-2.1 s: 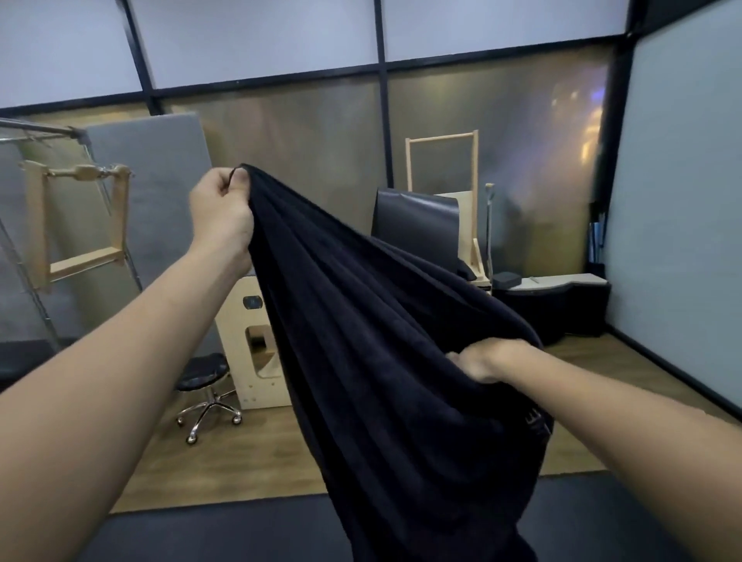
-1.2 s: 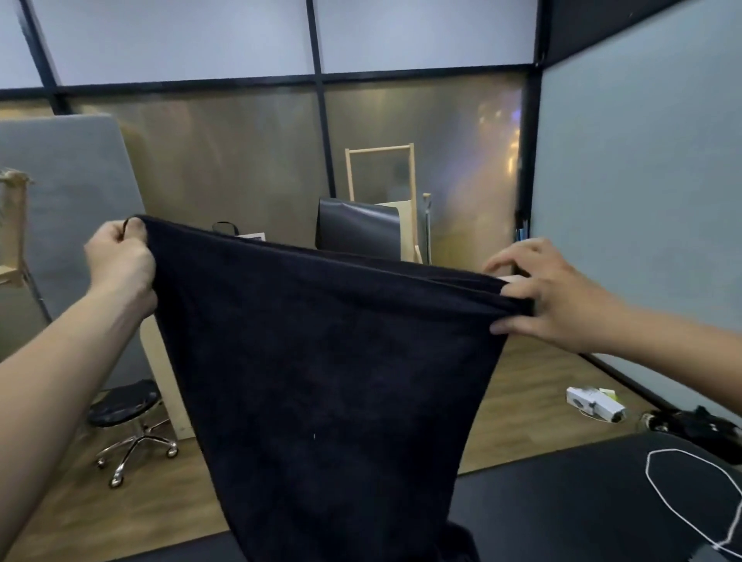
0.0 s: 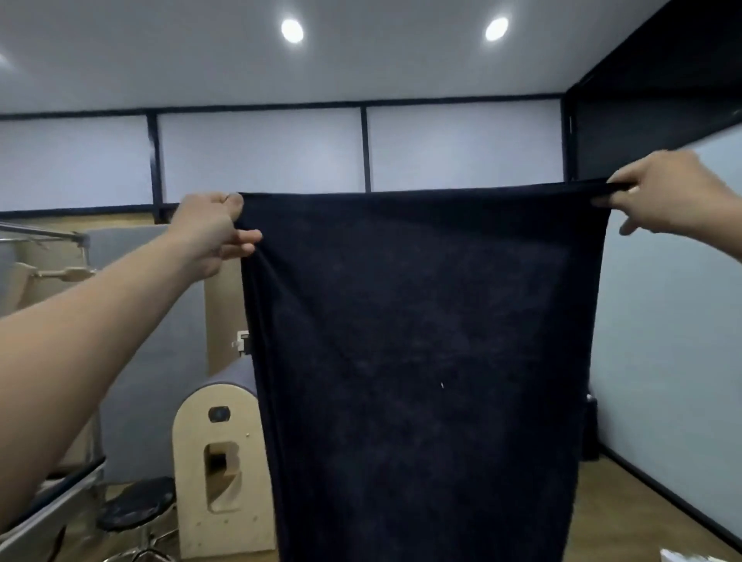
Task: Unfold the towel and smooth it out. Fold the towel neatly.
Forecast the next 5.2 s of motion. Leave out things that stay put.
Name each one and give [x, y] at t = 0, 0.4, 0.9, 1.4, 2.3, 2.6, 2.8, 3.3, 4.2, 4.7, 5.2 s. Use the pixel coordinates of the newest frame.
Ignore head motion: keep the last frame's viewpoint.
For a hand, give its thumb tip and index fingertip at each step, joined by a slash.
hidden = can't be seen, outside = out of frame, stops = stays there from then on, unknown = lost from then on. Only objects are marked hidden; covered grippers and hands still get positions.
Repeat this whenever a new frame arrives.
dark navy towel: [423, 382] [424, 313] [415, 346] [409, 346] hidden hidden hidden outside outside outside outside
left hand: [235, 194]/[242, 202] [199, 89]/[208, 100] [278, 241]/[286, 243] [234, 227]/[239, 244] unknown
right hand: [595, 196]/[600, 203] [596, 109]/[610, 102] [545, 242]/[532, 234] [605, 244]/[592, 235] unknown

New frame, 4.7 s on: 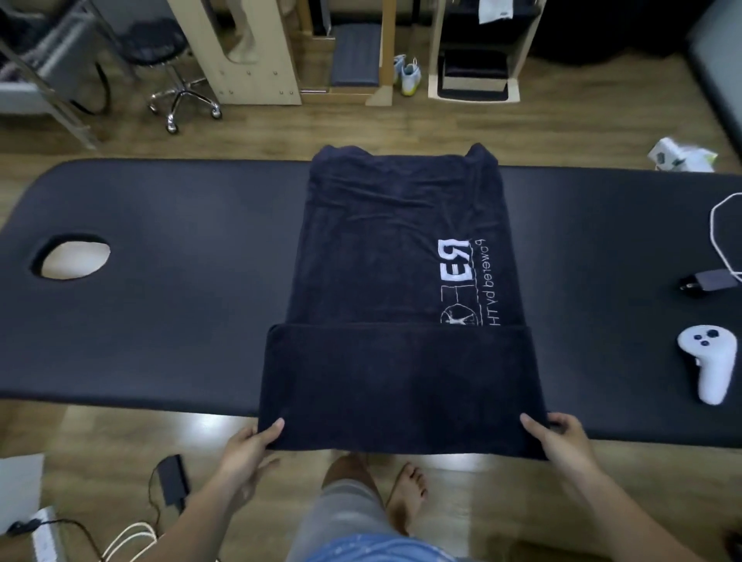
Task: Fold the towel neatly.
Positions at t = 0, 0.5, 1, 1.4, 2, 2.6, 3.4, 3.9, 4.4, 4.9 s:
dark navy towel: [403, 307] [438, 69] [462, 96] [407, 348] [405, 354] [395, 285] [393, 287] [397, 314] [396, 330] [392, 321]
left hand: [284, 425]/[284, 430] outside [130, 81]/[142, 37] [265, 474]/[269, 456] [233, 518]/[258, 454] [286, 354]/[280, 362] [291, 336]/[291, 329] [288, 372]/[287, 370] [328, 313]/[333, 296] [312, 203]/[303, 187]
right hand: [519, 421]/[535, 428] outside outside [549, 458]/[552, 465] [580, 440]/[568, 404] [503, 337]/[515, 338] [481, 343]/[490, 334] [502, 389]/[507, 383] [499, 359]/[515, 363] [493, 363]/[512, 368]

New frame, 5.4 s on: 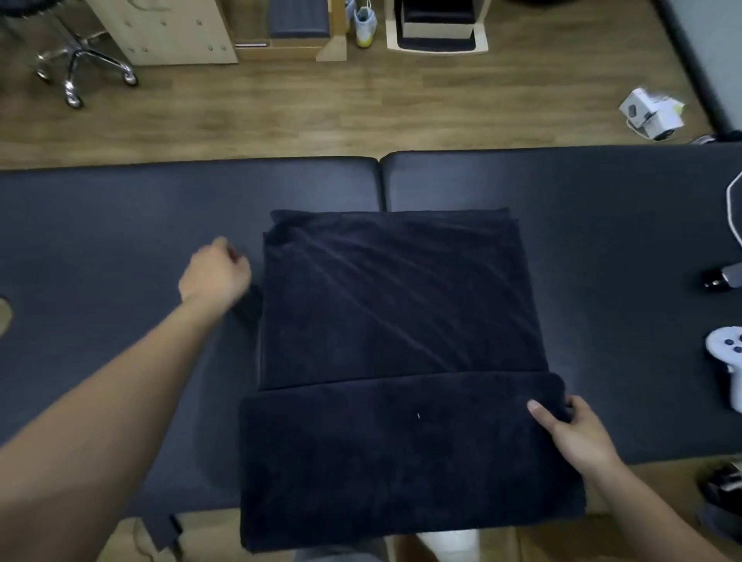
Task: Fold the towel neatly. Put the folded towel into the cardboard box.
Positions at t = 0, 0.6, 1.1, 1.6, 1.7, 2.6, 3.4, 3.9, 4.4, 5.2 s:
dark navy towel: [406, 380] [410, 387] [439, 460] [427, 372] [421, 348] [407, 327] [411, 359] [414, 355] [412, 356] [553, 456]
left hand: [239, 259]/[231, 263] [280, 488]/[267, 480] [278, 540]/[272, 497] [256, 378]/[261, 354] [254, 309]/[259, 300] [306, 354]/[285, 321] [276, 391]/[268, 394] [404, 369]/[393, 319] [304, 341]/[260, 321] [455, 414]/[438, 396]
right hand: [528, 401]/[543, 406] [550, 474]/[563, 472] [629, 513]/[604, 477] [582, 339]/[576, 321] [563, 287]/[560, 279] [525, 299]/[519, 303] [541, 350]/[538, 361] [384, 344]/[381, 307] [506, 321]/[532, 292] [688, 528]/[697, 506]

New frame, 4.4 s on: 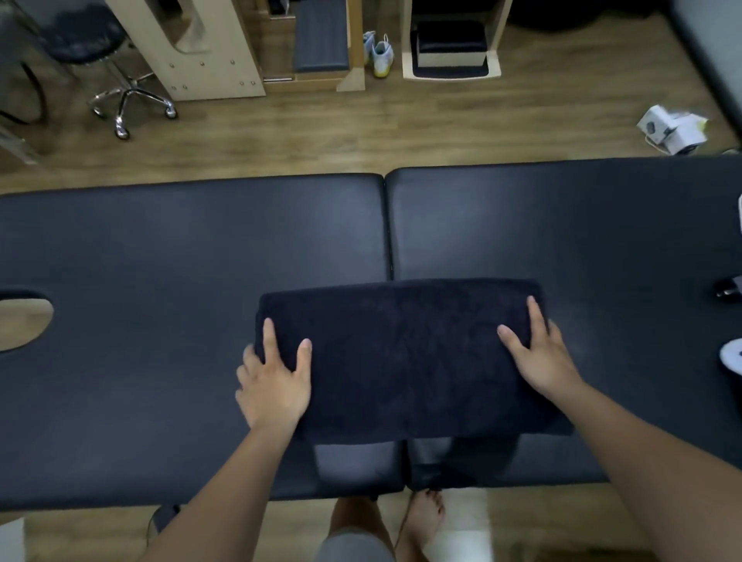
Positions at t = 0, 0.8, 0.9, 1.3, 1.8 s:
dark navy towel: [408, 359] [543, 459] [612, 496] outside outside
left hand: [304, 342]/[266, 323] [441, 410]/[429, 395] [511, 425]/[501, 406] outside outside
right hand: [502, 328]/[530, 300] [691, 543]/[702, 521] outside outside outside

